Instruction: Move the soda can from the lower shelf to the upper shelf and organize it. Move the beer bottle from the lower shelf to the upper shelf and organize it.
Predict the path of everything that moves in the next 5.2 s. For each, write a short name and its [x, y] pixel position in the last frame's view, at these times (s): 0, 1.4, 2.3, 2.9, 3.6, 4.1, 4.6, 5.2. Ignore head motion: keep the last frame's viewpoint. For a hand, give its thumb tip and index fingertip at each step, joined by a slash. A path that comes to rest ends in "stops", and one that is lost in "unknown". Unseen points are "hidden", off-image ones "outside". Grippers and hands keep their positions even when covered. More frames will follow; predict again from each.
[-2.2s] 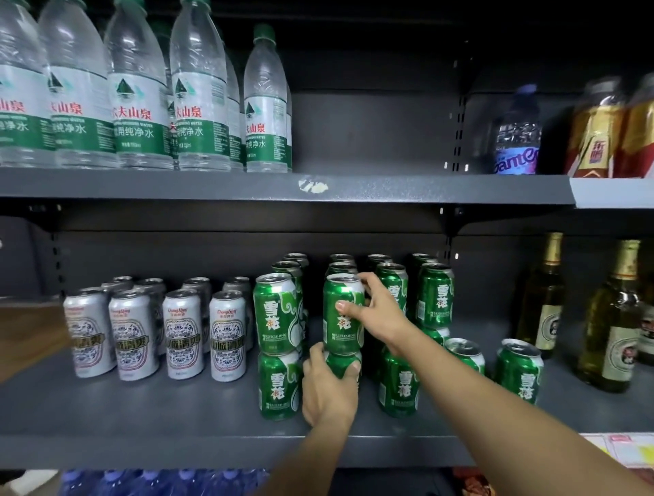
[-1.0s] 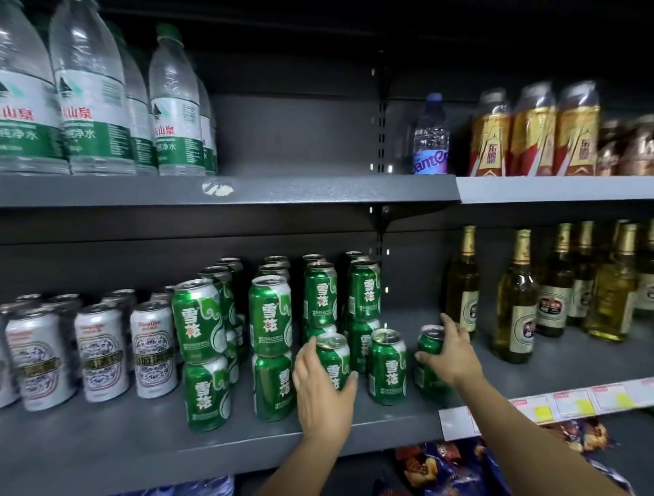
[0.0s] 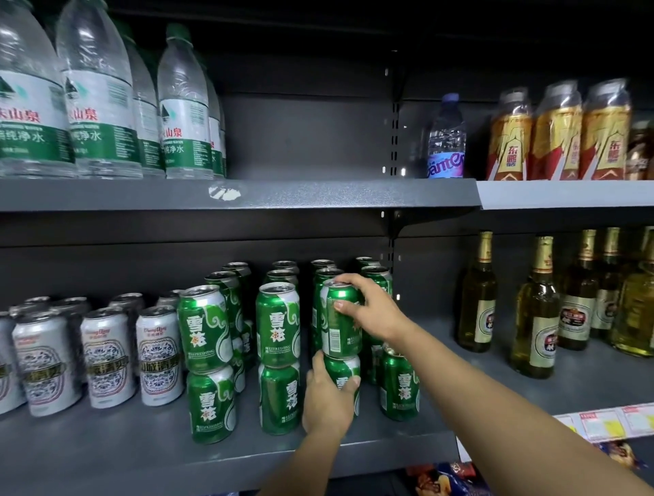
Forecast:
left hand: [357, 376]/[325, 349] [441, 400]/[441, 375] outside outside outside outside outside outside
right hand: [334, 301]/[332, 280] [549, 308]/[554, 303] outside outside outside outside outside outside

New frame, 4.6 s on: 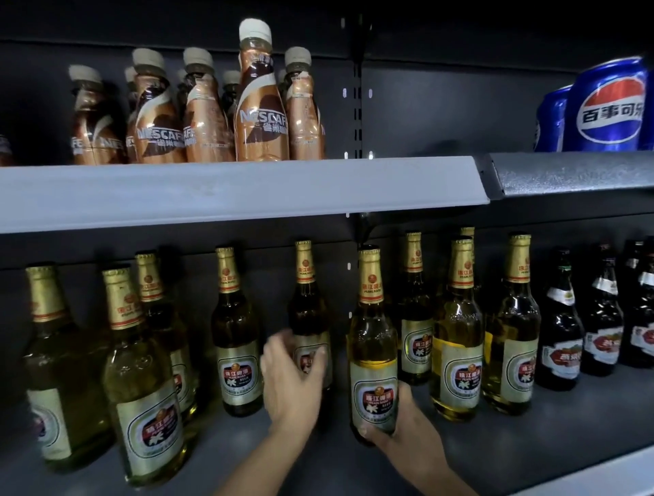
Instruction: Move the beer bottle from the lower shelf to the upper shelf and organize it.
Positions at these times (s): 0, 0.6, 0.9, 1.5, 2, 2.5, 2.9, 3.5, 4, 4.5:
gold-neck beer bottle: [236, 337] [236, 337] [236, 337] [235, 335] [275, 328] stops
gold-neck beer bottle: [309, 319] [335, 322] [348, 316] [348, 321] stops
left hand: [330, 350]/[299, 331] [345, 367]/[325, 347] [353, 359]/[338, 343] [268, 360]/[214, 328] [297, 360]/[265, 348] [278, 393]/[264, 372] outside outside outside outside
right hand: [357, 428]/[379, 384] [357, 429]/[385, 368] [358, 429]/[382, 371] [354, 429]/[384, 365] [358, 422]/[384, 365] [378, 389]/[405, 355] outside/[64, 436] outside outside outside

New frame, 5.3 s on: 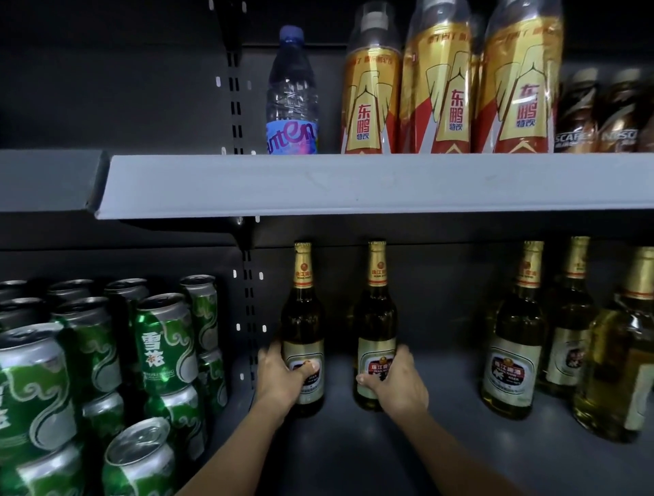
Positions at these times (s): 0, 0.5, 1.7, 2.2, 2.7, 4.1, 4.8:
gold-neck beer bottle: [304, 332] [317, 330] stops
gold-neck beer bottle: [517, 337] [517, 337] [453, 322] stops
gold-neck beer bottle: [567, 322] [567, 322] [567, 322] [567, 322] [567, 322] [567, 322] [553, 323]
gold-neck beer bottle: [620, 356] [620, 356] [620, 356] [605, 361] [447, 372] [297, 372] [297, 372]
left hand: [316, 362]/[291, 339] [320, 356]/[295, 340] [401, 363]/[385, 343] [480, 387]/[497, 371] [484, 415]/[446, 379] [301, 391]/[273, 372] [473, 353]/[437, 337]
right hand: [356, 372]/[388, 353] [486, 347]/[554, 330] [640, 351]/outside [567, 391]/[615, 377] [444, 399]/[469, 390] [355, 392]/[384, 353] [534, 354]/[553, 343]

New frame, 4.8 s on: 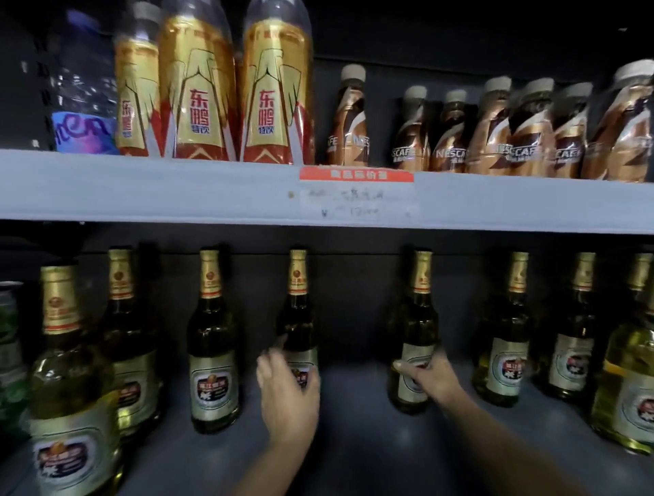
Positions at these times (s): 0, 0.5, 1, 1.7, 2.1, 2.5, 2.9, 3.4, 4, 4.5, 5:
gold-neck beer bottle: [416, 337] [383, 340] stops
gold-neck beer bottle: [507, 335] [507, 335] [507, 335] [508, 334] [512, 341] [448, 386] [241, 388] [182, 393] [182, 404] stops
left hand: [310, 370]/[279, 352] [316, 365]/[284, 355] [314, 366]/[283, 356] [322, 364]/[297, 354] [320, 409]/[302, 375] [354, 457]/[344, 414] [251, 477]/[214, 406] [188, 466]/[169, 411] outside/[175, 469] [524, 452]/[501, 413] [627, 443]/[577, 390]
right hand: [392, 370]/[418, 358] [362, 366]/[386, 352] [356, 365]/[383, 350] [476, 352]/[529, 337] [479, 357]/[517, 356] [410, 416]/[456, 392] [198, 438]/[263, 392] [141, 432]/[205, 395] [342, 448]/[358, 404] outside [618, 401]/outside

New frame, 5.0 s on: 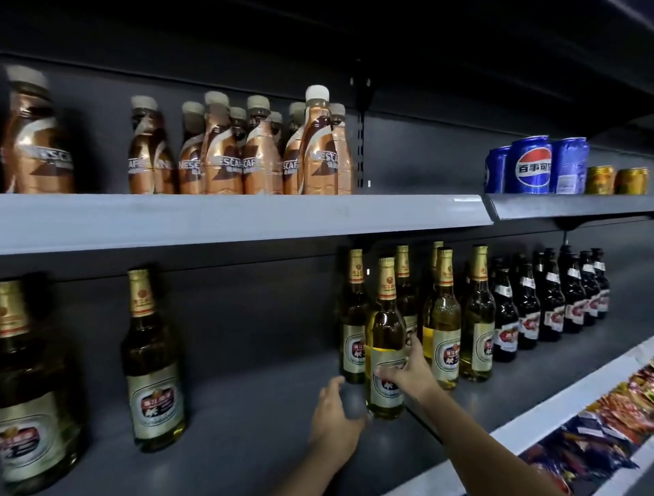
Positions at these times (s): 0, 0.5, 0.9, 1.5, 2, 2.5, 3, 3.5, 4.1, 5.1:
gold-neck beer bottle: [355, 321] [355, 321] [355, 321] [355, 321] [355, 321] [355, 321] [355, 321] [357, 322] [291, 334] [262, 336]
gold-neck beer bottle: [386, 345] [349, 354] [218, 386] outside outside outside stops
left hand: [369, 413]/[343, 374] [378, 422]/[333, 378] [244, 468]/[206, 420] outside outside outside [252, 417]/[234, 397] [296, 395]/[284, 379] [296, 397]/[270, 363] [284, 376]/[262, 374]
right hand: [370, 377]/[410, 335] [327, 402]/[354, 368] [188, 454]/[232, 405] outside/[3, 466] outside/[5, 468] [57, 493]/[86, 424] [353, 356]/[367, 332] [340, 349]/[365, 319] [268, 362]/[299, 337] [393, 315]/[406, 306]

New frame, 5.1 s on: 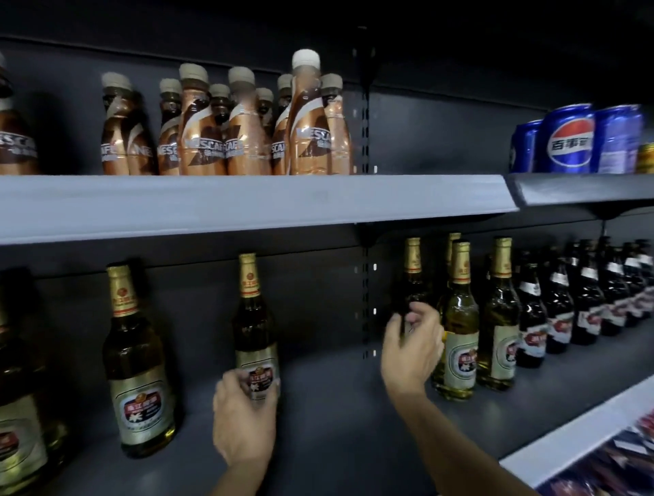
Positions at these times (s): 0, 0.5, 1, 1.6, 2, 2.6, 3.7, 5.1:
gold-neck beer bottle: [459, 327] [458, 323] [400, 332] [144, 407] [126, 411] [121, 413] stops
gold-neck beer bottle: [500, 320] [500, 320] [500, 320] [500, 320] [500, 320] [500, 320] [495, 320] [259, 381]
left hand: [278, 381]/[254, 379] [411, 370]/[386, 342] [401, 395]/[357, 353] [175, 480]/[137, 438] [150, 489]/[117, 450] [132, 466]/[79, 456] [519, 372]/[470, 336] [286, 450]/[251, 414]
right hand: [399, 317]/[414, 306] [437, 317]/[487, 298] [370, 336]/[412, 303] [96, 436]/[170, 347] [102, 447]/[147, 381] [167, 388]/[213, 344] [482, 330]/[514, 306] [252, 432]/[261, 380]

